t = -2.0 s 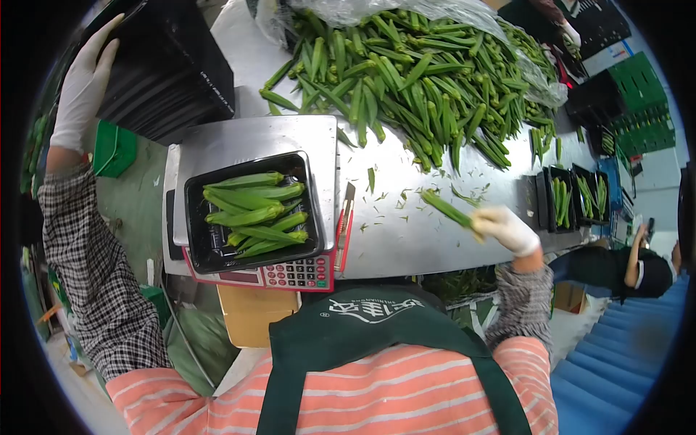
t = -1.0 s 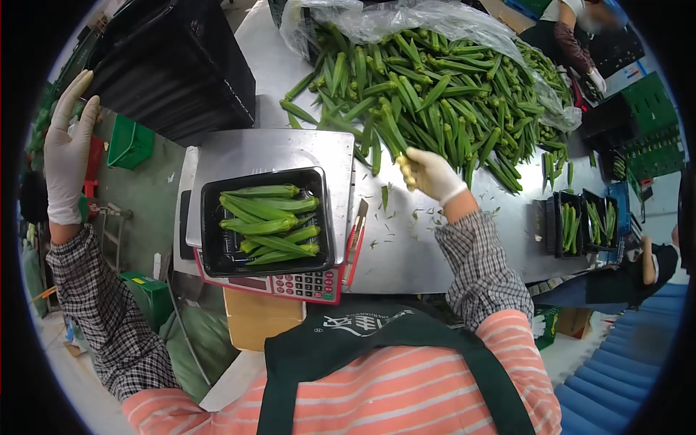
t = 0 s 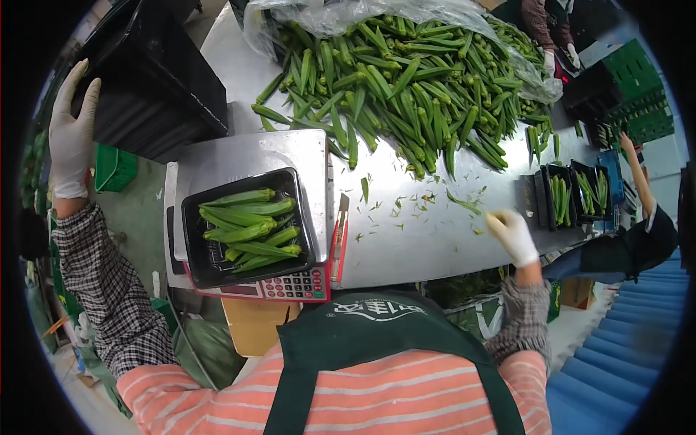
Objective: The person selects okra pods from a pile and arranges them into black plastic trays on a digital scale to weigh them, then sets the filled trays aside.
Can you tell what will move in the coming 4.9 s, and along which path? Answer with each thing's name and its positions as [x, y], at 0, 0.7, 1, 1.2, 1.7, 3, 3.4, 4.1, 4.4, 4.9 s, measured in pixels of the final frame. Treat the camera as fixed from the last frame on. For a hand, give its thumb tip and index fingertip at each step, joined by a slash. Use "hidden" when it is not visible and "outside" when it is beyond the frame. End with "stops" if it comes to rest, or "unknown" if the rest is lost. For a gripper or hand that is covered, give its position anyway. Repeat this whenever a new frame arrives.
black plastic tray: [248, 227] [248, 227] [248, 227] [248, 227] [248, 227] [248, 227] [248, 227] [497, 189] [570, 201] [567, 195]
black plastic tray: hidden hidden hidden hidden hidden hidden hidden [208, 202] [214, 217] [229, 217]
bunch of okra pods: hidden [377, 147] [357, 153] [257, 180] [321, 157] hidden hidden hidden hidden hidden
left hand: [91, 83]/[86, 61] [81, 208]/[76, 192] [98, 194]/[94, 179] [93, 208]/[86, 193] [66, 168]/[58, 150] unknown
right hand: [485, 221]/[486, 222] [396, 148]/[372, 154] [377, 163]/[353, 164] [289, 193]/[277, 182] [323, 199]/[316, 186] unknown

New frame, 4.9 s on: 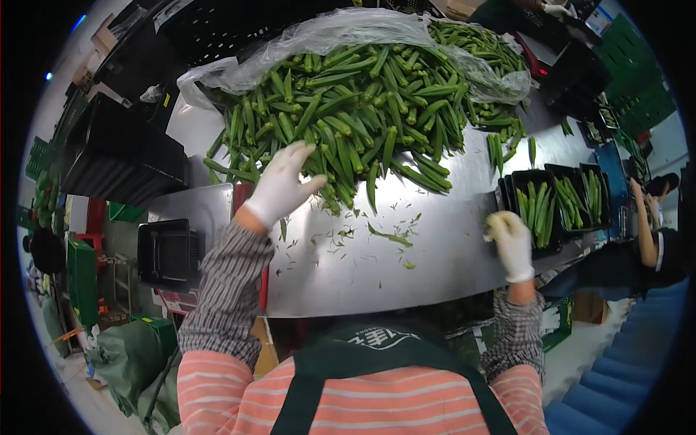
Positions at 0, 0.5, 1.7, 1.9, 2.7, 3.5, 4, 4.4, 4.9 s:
bunch of okra pods: hidden hidden [276, 245] [327, 259] [307, 218] [295, 240] [193, 268] [164, 260] [168, 263]
bunch of okra pods: hidden hidden [409, 166] [373, 229] [395, 206] [396, 220] [225, 219] [165, 240] [165, 240]
left hand: [320, 179]/[311, 148] [327, 134]/[303, 101] [283, 240]/[278, 240] [319, 265]/[319, 252] [301, 224]/[299, 208] [306, 247]/[299, 232] [174, 267]/[187, 242] [145, 266]/[151, 257] [276, 256]/[269, 239]
right hand: [494, 220]/[493, 221] [332, 137]/[346, 104] [396, 177]/[393, 165] [368, 234]/[361, 223] [394, 223]/[394, 208] [380, 228]/[374, 215] [202, 246]/[196, 242] [147, 234]/[148, 212] [317, 220]/[321, 209]

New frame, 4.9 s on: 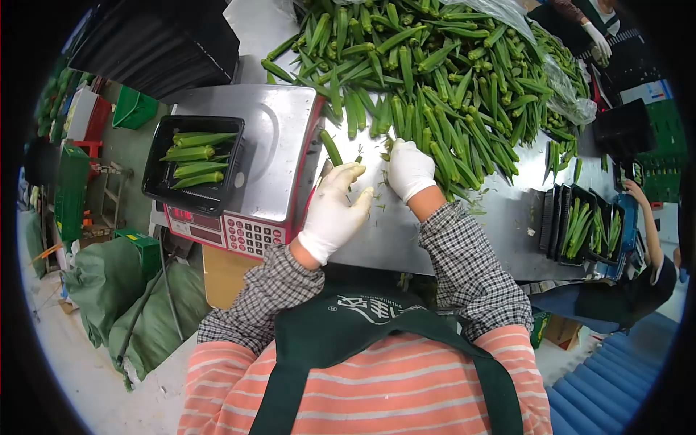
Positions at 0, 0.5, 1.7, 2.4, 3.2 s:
okra pod: [390, 149] [508, 294] hidden hidden hidden
bunch of okra pods: hidden hidden [399, 145] [373, 125] [163, 210]
bunch of okra pods: hidden hidden [439, 148] [422, 146] [142, 159]
left hand: [367, 190]/[361, 168] [388, 111]/[367, 92] [383, 147]/[402, 122] [395, 143]/[390, 119] [172, 200]/[176, 177]
right hand: [396, 161]/[401, 152] [506, 307]/[507, 299] [439, 165]/[427, 150] [404, 160]/[414, 128] [129, 166]/[143, 157]

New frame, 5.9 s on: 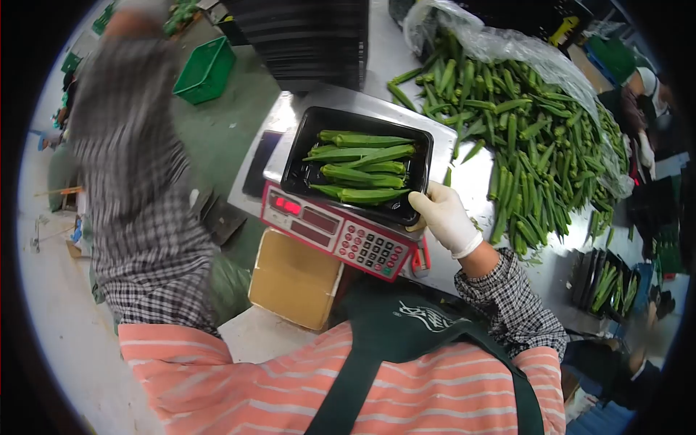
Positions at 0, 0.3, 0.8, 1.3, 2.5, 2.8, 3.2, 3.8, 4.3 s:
black plastic tray: [358, 166] [469, 183] [536, 250] [542, 284] [530, 279] stops
black plastic tray: hidden [341, 100] [355, 153] stops
okra pod: hidden hidden hidden hidden hidden [552, 294] [561, 297] [567, 303] [575, 302]
left hand: outside [321, 168]/[339, 160] [519, 253]/[536, 238] [559, 280]/[561, 276] [538, 268]/[543, 266] [527, 233]/[528, 225] [513, 215]/[502, 203] [511, 195]/[496, 192] [523, 188]/[520, 190]
right hand: [410, 193]/[406, 202] [516, 241]/[507, 234] [560, 296]/[554, 293] [563, 321]/[558, 321] [546, 301]/[547, 300] [558, 305]/[556, 301] [567, 308]/[566, 303] [566, 311]/[571, 305] [576, 304]/[580, 298]

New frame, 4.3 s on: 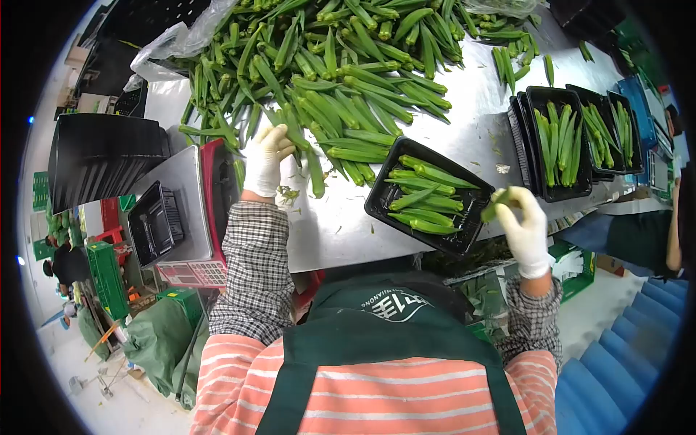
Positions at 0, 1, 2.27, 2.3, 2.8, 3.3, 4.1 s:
black plastic tray: [428, 196] [428, 196] [609, 127] [609, 123] [605, 126] [597, 117] [597, 117]
okra pod: [277, 125] [427, 195] hidden hidden hidden hidden hidden
left hand: [282, 125]/[286, 129] [403, 196]/[420, 177] [321, 169]/[318, 153] [321, 169]/[318, 153] [214, 130]/[207, 118] [254, 171]/[243, 162] [245, 196]/[239, 193]
right hand: [499, 207]/[503, 194] [520, 251]/[525, 240] [618, 186]/[616, 190] [621, 179]/[618, 183] [622, 158]/[617, 179] [427, 121]/[424, 115] [388, 114]/[386, 114]

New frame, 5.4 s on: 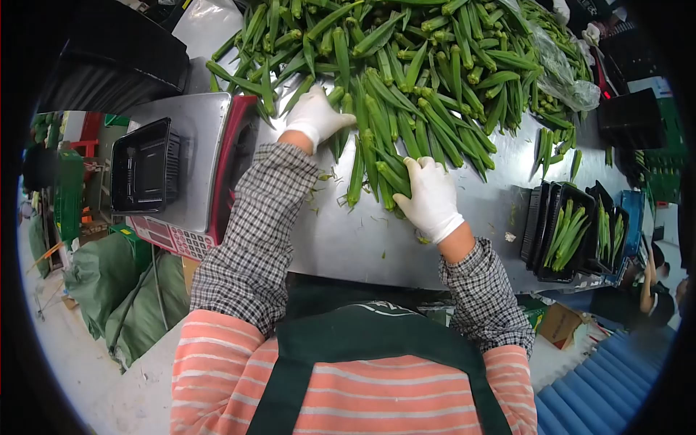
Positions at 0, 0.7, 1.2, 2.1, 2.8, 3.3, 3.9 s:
bunch of okra pods: [337, 114] [324, 111] [348, 166] [352, 169] [218, 188] [83, 208] [105, 204]
bunch of okra pods: [394, 177] [408, 169] [389, 178] [400, 174] [289, 151] [106, 145] [126, 164]
left hand: [349, 120]/[317, 93] [326, 130]/[309, 110] [358, 173]/[350, 148] [360, 166]/[358, 151] [207, 189]/[230, 145] [80, 214]/[85, 177] [66, 230]/[67, 211]
right hand: [402, 197]/[410, 163] [418, 183]/[422, 162] [398, 195]/[406, 167] [392, 184]/[392, 162] [268, 182]/[265, 141] [91, 154]/[99, 144] [122, 101]/[131, 93]

